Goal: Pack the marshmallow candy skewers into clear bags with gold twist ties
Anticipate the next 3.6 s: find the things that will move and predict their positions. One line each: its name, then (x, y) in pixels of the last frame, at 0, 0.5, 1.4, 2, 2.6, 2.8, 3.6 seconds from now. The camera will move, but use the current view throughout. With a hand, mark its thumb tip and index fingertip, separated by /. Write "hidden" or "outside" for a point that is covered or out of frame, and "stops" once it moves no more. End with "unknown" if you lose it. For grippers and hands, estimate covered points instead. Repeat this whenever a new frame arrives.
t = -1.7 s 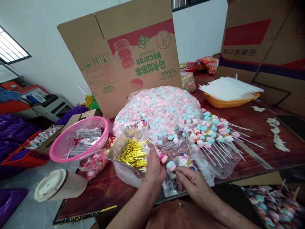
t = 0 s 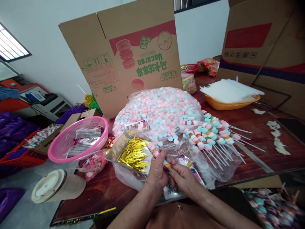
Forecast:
pastel marshmallow skewer: (160, 157) (159, 154) (159, 172) (155, 180) (135, 182) (126, 188) (111, 190)
clear printed candy bag: (159, 156) (159, 154) (159, 172) (155, 180) (135, 182) (126, 188) (111, 191)
left hand: (165, 148)/(165, 154) (166, 152)/(174, 155) (166, 165)/(168, 173) (163, 173)/(165, 180) (147, 188)/(150, 185) (129, 188)/(135, 186) (111, 174)/(115, 173)
right hand: (168, 168)/(174, 183) (168, 168)/(167, 176) (171, 157)/(170, 159) (162, 162)/(162, 165) (148, 184)/(155, 192) (135, 168)/(140, 176) (133, 159)/(135, 163)

